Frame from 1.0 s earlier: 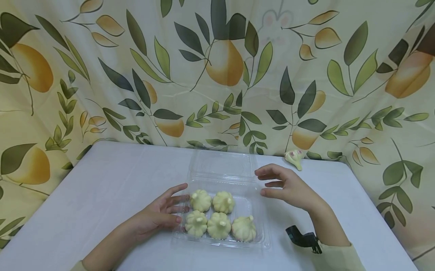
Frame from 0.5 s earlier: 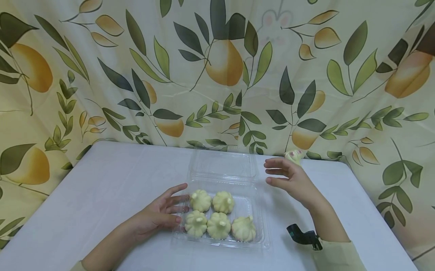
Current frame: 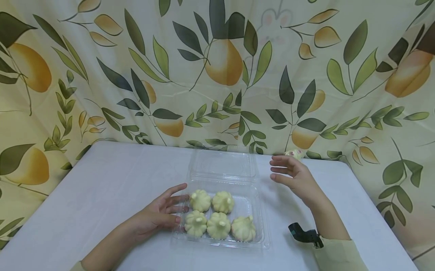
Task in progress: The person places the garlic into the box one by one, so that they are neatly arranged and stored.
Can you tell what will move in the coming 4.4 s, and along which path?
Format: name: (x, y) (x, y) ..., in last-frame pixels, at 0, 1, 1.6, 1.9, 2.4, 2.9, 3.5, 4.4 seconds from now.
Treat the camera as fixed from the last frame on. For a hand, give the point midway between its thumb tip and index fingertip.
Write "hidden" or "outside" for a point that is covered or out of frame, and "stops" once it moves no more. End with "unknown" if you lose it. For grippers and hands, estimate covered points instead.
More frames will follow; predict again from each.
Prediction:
white garlic bulb: (294, 154) (293, 156) (293, 156) (294, 156) (287, 155) (283, 157) (278, 165) (281, 171)
right hand: (278, 166) (303, 158) (306, 156) (308, 156) (297, 153) (293, 153) (283, 162) (284, 167)

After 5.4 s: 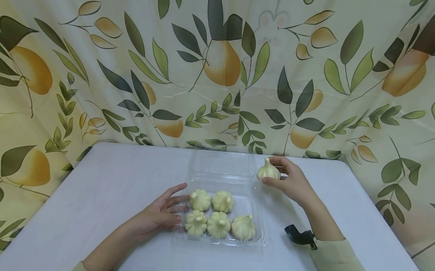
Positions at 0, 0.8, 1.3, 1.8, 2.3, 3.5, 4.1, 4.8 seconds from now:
white garlic bulb: (268, 172) (257, 178) (252, 181) (249, 185) (245, 190) (243, 197) stops
right hand: (272, 169) (259, 176) (255, 179) (251, 186) (249, 192) (254, 181) (266, 168) (270, 165)

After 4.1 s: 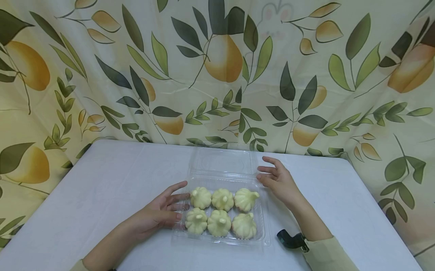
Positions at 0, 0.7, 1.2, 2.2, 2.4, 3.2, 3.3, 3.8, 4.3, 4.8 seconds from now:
left hand: (192, 198) (192, 200) (192, 201) (192, 192) (191, 188) (191, 192) (191, 192) (192, 192) (191, 207) (192, 231)
right hand: (267, 166) (271, 163) (271, 167) (274, 180) (275, 182) (277, 184) (279, 194) (274, 236) stops

